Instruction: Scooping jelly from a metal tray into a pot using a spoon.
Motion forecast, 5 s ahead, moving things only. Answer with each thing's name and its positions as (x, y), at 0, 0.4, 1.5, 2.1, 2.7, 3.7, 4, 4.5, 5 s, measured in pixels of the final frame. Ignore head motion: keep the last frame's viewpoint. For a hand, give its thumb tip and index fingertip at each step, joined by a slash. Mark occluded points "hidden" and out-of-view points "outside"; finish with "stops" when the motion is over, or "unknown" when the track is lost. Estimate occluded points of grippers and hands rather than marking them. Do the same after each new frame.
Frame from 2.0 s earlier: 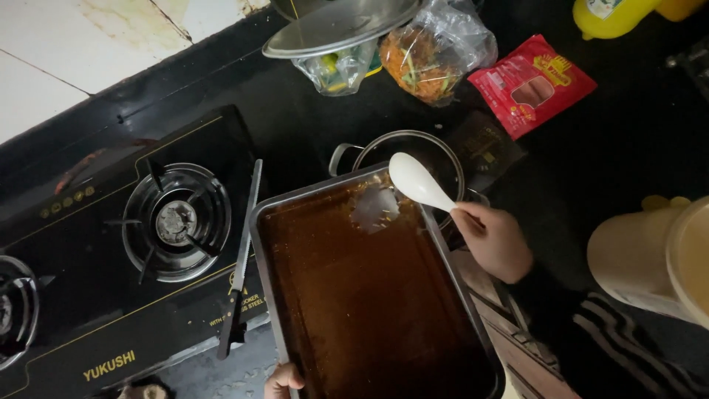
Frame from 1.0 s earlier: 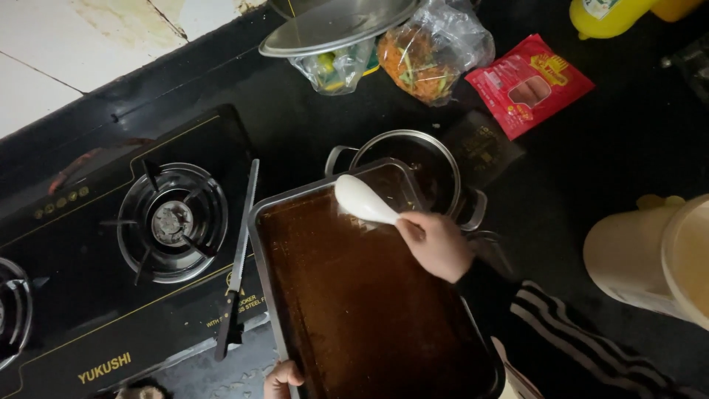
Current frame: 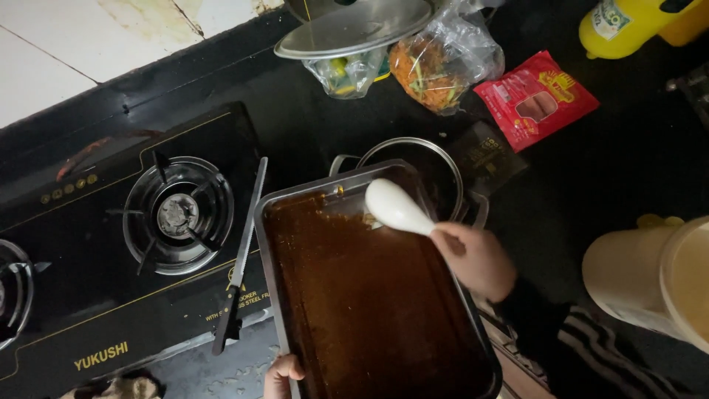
white plastic spoon: (405, 213) (425, 189) (422, 201) (335, 218) (417, 218) (422, 243) (422, 208) (420, 251) (435, 229)
left hand: (301, 368)/(299, 369) (293, 373)/(295, 375) (296, 370)/(300, 370) (306, 367)/(299, 377) (320, 375)/(305, 375) (307, 372)/(308, 345) (308, 371)/(311, 348) (310, 369)/(308, 358) (306, 370)/(303, 374)
right hand: (434, 236)/(430, 231) (454, 219)/(453, 206) (443, 224)/(439, 231) (365, 230)/(362, 246) (447, 244)/(445, 236) (457, 269)/(450, 257) (458, 233)/(456, 221) (468, 254)/(461, 251) (478, 229)/(470, 219)

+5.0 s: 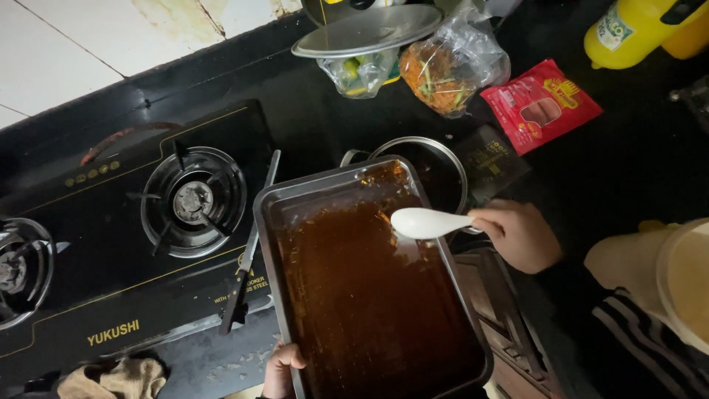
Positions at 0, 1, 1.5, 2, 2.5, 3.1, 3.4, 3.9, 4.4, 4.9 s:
white plastic spoon: (435, 223) (406, 189) (419, 211) (428, 200) (393, 192) (433, 238) (430, 198) (431, 175) (438, 182) (379, 222)
left hand: (304, 360)/(301, 364) (310, 363)/(306, 350) (305, 352)/(301, 366) (310, 356)/(306, 355) (313, 359)/(304, 357) (308, 346)/(302, 359) (310, 347)/(303, 358) (325, 346)/(320, 347) (324, 342)/(322, 340) (323, 341)/(318, 352)
right hand: (476, 224)/(469, 214) (442, 207)/(436, 193) (464, 226)/(458, 213) (462, 214)/(457, 204) (427, 212)/(424, 200) (473, 244)/(466, 236) (466, 211)/(459, 200) (465, 192)/(463, 177) (470, 197)/(465, 188) (432, 250)/(418, 239)

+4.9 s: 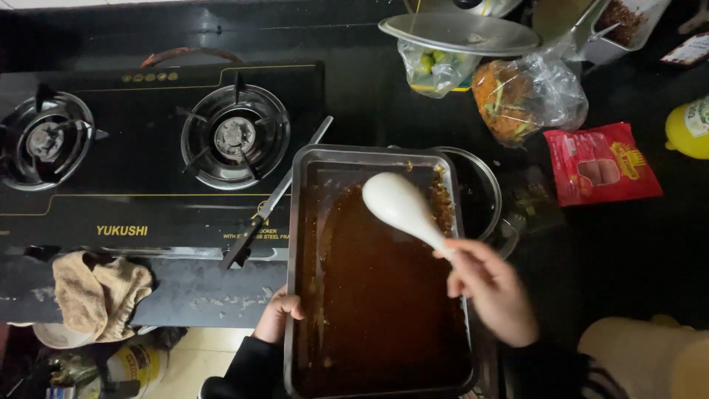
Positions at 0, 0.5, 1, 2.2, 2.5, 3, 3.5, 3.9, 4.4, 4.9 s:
metal tray of brown jelly: (380, 268) (377, 269) (379, 268) (387, 260) (387, 264) (385, 264) (378, 273) (375, 280) (369, 285) (370, 286)
white plastic spoon: (411, 216) (395, 221) (461, 206) (484, 260) (476, 224) (491, 198) (484, 195) (492, 191) (477, 200) (444, 202)
left hand: (307, 310)/(300, 318) (303, 312)/(293, 322) (306, 311)/(295, 319) (310, 295)/(303, 302) (312, 294)/(306, 305) (308, 295)/(298, 304) (298, 310)/(289, 318) (293, 324)/(280, 325) (291, 317)/(283, 330) (288, 321)/(276, 316)
right hand: (455, 261)/(443, 246) (431, 251)/(425, 237) (492, 237)/(489, 224) (528, 223)/(525, 227) (528, 198)/(527, 198) (546, 185)/(547, 184) (545, 186)/(546, 185) (544, 194)/(550, 192) (526, 206)/(530, 205) (493, 212)/(497, 208)

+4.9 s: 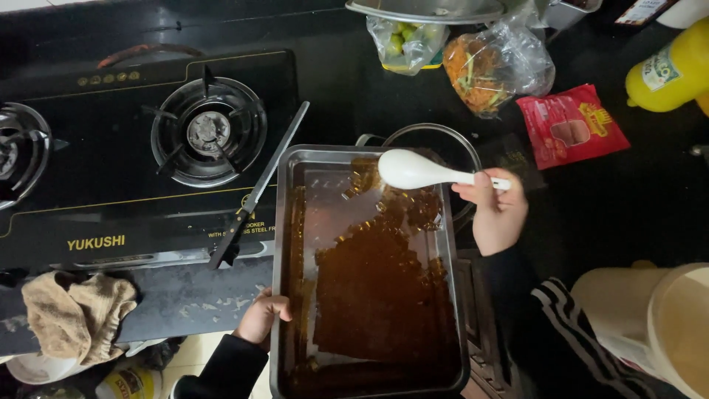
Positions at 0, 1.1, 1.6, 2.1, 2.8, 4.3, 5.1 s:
white plastic spoon: (432, 174) (492, 159) (428, 173) (464, 180) (493, 164) (468, 171) (437, 182)
left hand: (287, 315)/(274, 311) (289, 306)/(280, 305) (290, 304)/(283, 302) (288, 304)/(286, 296) (287, 303)/(281, 293) (284, 302)/(276, 295) (280, 309)/(279, 304)
right hand: (482, 176)/(484, 173) (538, 160)/(544, 159) (474, 180)/(476, 178) (520, 186)/(523, 187) (545, 175)/(550, 178) (518, 176)/(521, 178) (470, 204)/(469, 196)

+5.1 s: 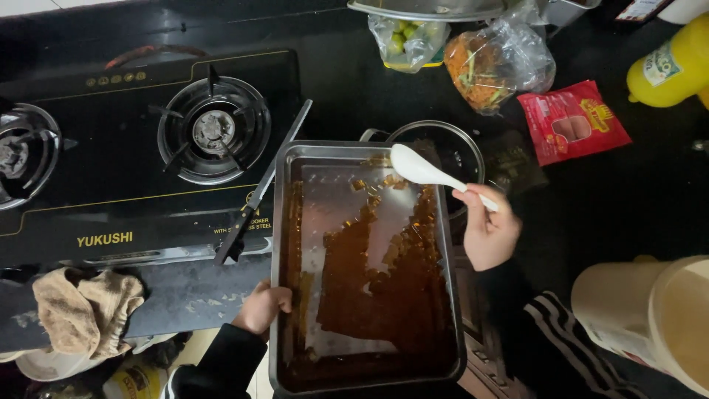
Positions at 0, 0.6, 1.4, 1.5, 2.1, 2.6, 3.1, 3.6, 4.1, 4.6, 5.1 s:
white plastic spoon: (435, 175) (477, 196) (464, 226) (466, 218) (463, 179) (484, 160) (429, 173) (483, 165) (385, 264) (413, 213) (444, 185)
left hand: (283, 303)/(281, 298) (283, 301)/(285, 304) (283, 303)/(278, 300) (283, 302)/(277, 299) (285, 306)/(280, 295) (283, 302)/(274, 297) (282, 304)/(278, 293) (280, 297)/(275, 291) (280, 296)/(274, 294) (281, 300)/(280, 288) (282, 301)/(269, 289)
right hand: (469, 196)/(467, 188) (541, 197)/(535, 194) (514, 199)/(508, 200) (516, 193)/(509, 194) (514, 178)/(509, 174) (529, 173)/(528, 167) (467, 192)/(463, 183) (531, 179)/(529, 173) (432, 232)/(422, 232) (466, 198)/(461, 198) (498, 183)/(493, 181)

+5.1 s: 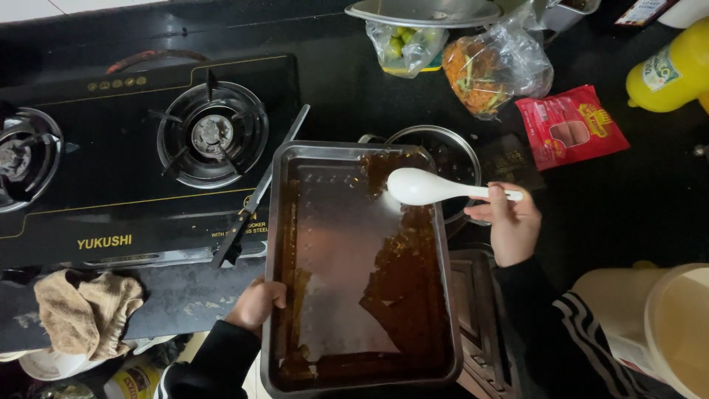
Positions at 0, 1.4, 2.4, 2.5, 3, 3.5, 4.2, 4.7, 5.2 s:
white plastic spoon: (441, 190) (435, 172) (454, 216) (452, 205) (470, 171) (431, 178) (476, 180) (453, 269) (448, 215)
left hand: (279, 304)/(266, 292) (278, 302)/(272, 289) (278, 299)/(269, 291) (278, 299)/(266, 293) (277, 299)/(270, 288) (278, 297)/(267, 293) (279, 300)/(267, 290) (279, 302)/(273, 291) (282, 301)/(285, 296)
right hand: (494, 188)/(490, 186) (478, 188)/(474, 182) (508, 186)/(499, 192) (509, 183)/(500, 189) (525, 175)/(519, 174) (482, 185)/(478, 181) (542, 178)/(533, 179) (490, 220)/(482, 227) (504, 191)/(496, 190)

